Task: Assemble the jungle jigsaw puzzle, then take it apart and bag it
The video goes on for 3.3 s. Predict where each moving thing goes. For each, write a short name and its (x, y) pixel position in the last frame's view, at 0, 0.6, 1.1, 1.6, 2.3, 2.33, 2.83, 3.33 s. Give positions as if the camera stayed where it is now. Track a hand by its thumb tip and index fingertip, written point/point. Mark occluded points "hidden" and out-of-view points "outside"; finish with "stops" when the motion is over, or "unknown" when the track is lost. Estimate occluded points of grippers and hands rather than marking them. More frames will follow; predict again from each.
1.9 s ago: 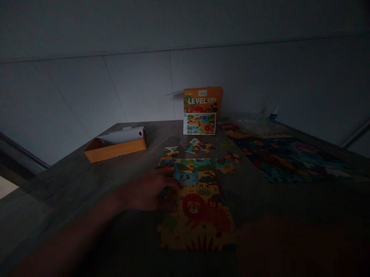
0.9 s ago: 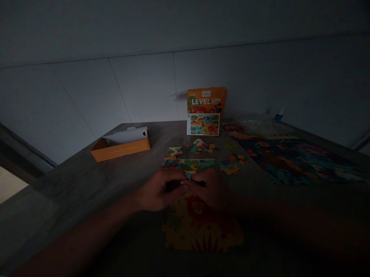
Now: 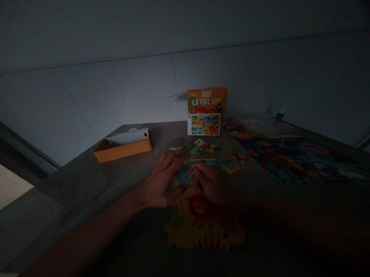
left hand: (185, 185)/(192, 162) (176, 172)/(179, 152) (173, 172)/(177, 157) (174, 168)/(178, 157) (173, 169)/(174, 161) (174, 169)/(175, 161) (173, 167)/(176, 162) (174, 166)/(181, 158)
right hand: (193, 168)/(189, 178) (200, 190)/(195, 198) (197, 202)/(200, 208) (195, 200)/(193, 200) (190, 214)/(186, 209) (190, 214)/(186, 209) (213, 203)/(208, 200) (206, 240)/(180, 216)

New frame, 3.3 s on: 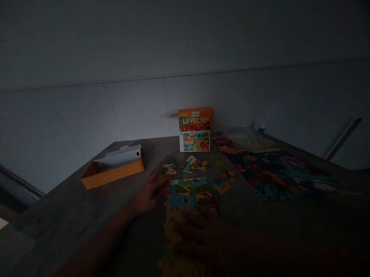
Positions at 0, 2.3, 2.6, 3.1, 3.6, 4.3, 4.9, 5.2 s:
green and yellow puzzle piece: (183, 189) (179, 185) (177, 182) (168, 175) stops
olive and orange puzzle piece: (219, 163) (219, 163) (219, 163) (219, 163) (219, 163) (219, 160) (214, 154) (183, 180)
left hand: (167, 189)/(173, 179) (166, 192)/(174, 187) (172, 214)/(187, 203) (169, 196)/(177, 187) (172, 220)/(189, 215) (173, 212)/(183, 207) (168, 198)/(179, 185) (177, 207)/(187, 187)
right hand: (200, 276)/(173, 249) (185, 271)/(172, 265) (181, 252)/(167, 249) (179, 260)/(166, 250) (223, 165)/(222, 164) (218, 163)/(220, 158) (209, 156)/(211, 157) (192, 186)/(191, 189)

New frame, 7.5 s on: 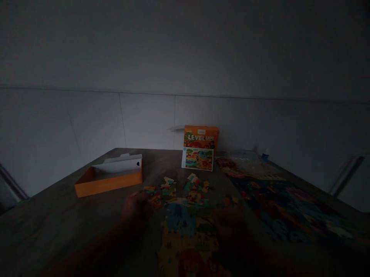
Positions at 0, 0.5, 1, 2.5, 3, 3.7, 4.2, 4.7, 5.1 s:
partly assembled jungle puzzle: (190, 245) (190, 245) (190, 245) (190, 245) (190, 245) (195, 235) (196, 231) (198, 223) (197, 221)
green and yellow puzzle piece: (167, 193) (167, 193) (169, 197) (184, 227) (183, 224) (176, 209) (174, 214) (170, 238) (166, 241)
left hand: (150, 196)/(141, 202) (166, 209)/(169, 193) (165, 207)/(166, 188) (172, 242)/(181, 209) (172, 241)/(180, 210) (170, 224)/(171, 198) (168, 225)/(170, 206) (167, 270)/(178, 227) (167, 269)/(178, 233)
right hand: (209, 217)/(219, 232) (204, 233)/(213, 244) outside (188, 248)/(187, 215) (187, 248)/(187, 210) outside/(169, 272) outside/(177, 265) (199, 274)/(183, 252) (192, 244)/(185, 244)

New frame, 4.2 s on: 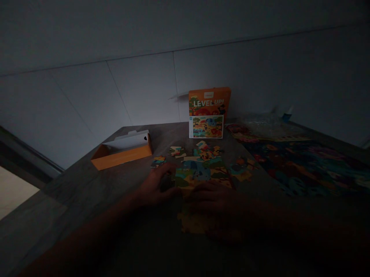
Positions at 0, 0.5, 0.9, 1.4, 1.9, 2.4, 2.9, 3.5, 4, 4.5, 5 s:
partly assembled jungle puzzle: (206, 191) (208, 184) stops
green and yellow puzzle piece: (183, 178) (181, 197) (178, 200) (178, 200) (178, 202) (178, 202) stops
left hand: (179, 188)/(179, 173) (182, 220)/(189, 189) (182, 219)/(189, 193) (183, 219)/(184, 196) (182, 216)/(184, 198) (183, 220)/(189, 193) (181, 221)/(185, 204) (180, 219)/(184, 198) stops
right hand: (210, 237)/(190, 216) (211, 222)/(195, 207) (203, 201)/(196, 201) stops

